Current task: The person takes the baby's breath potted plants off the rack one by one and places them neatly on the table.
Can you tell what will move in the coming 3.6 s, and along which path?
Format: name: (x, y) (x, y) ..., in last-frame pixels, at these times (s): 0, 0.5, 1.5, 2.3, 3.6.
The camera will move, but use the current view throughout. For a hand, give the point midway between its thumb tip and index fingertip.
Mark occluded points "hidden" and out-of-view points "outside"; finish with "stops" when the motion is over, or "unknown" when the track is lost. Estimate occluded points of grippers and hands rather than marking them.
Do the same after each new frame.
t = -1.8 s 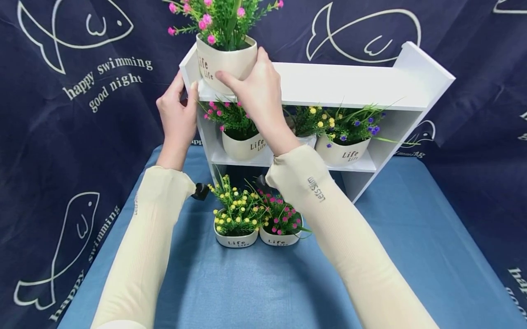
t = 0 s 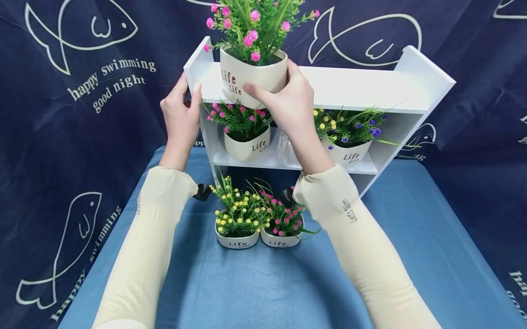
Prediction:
pink baby's breath plant in cream pot: (254, 58) (269, 62) (294, 72) (313, 88) (323, 135)
right hand: (263, 72) (276, 79) (303, 91) (324, 113) (336, 157)

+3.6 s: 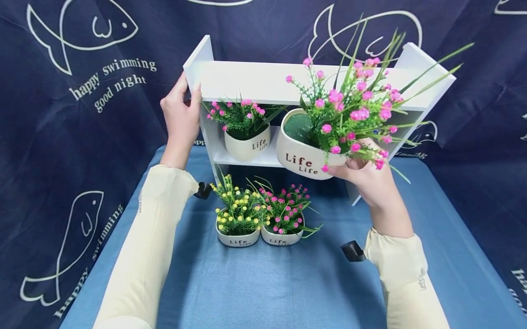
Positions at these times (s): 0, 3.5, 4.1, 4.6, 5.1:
pink baby's breath plant in cream pot: (323, 133) (335, 220) (332, 222) stops
right hand: (336, 154) (354, 226) (350, 229) unknown

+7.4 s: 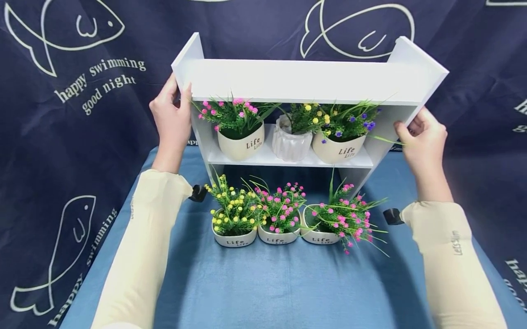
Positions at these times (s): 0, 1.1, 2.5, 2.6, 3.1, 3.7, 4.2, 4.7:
left hand: (189, 73) (179, 91) (225, 129) (226, 131) (234, 136) (241, 132) (243, 136) (242, 129)

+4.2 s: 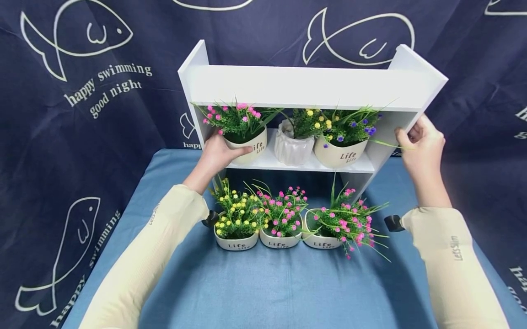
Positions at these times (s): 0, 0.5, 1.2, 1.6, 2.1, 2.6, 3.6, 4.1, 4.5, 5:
pink baby's breath plant in cream pot: (244, 137) (244, 137) (243, 137) (242, 138) (241, 140) (239, 143) (234, 150) (234, 156) (236, 160) (248, 172)
left hand: (245, 140) (245, 133) (245, 137) (243, 140) (241, 143) (238, 147) (232, 160) (229, 166) (232, 175) (239, 192)

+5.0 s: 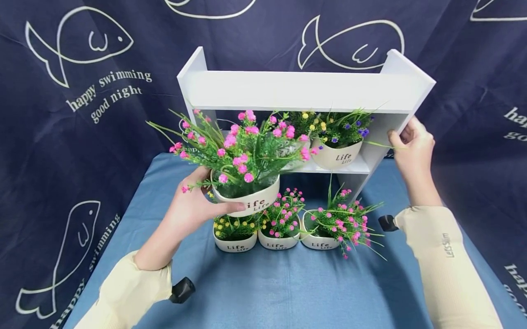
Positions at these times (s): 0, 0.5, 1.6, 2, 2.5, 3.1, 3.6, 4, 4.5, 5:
pink baby's breath plant in cream pot: (245, 173) (264, 187) (316, 241) (326, 255) (331, 271) (333, 274) (332, 264) (331, 263) stops
left hand: (237, 193) (253, 209) (302, 261) (310, 268) (318, 278) (319, 276) (320, 266) (320, 268) (317, 272) (318, 268)

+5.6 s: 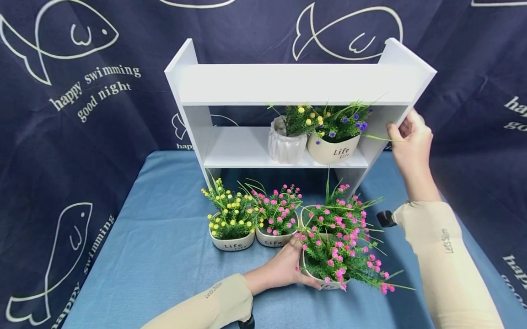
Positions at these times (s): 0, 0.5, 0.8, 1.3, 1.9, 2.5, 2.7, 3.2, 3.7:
left hand: (322, 262) (324, 260) (322, 261) (313, 262) (309, 257) (303, 227) (296, 203) (280, 154) (275, 142)

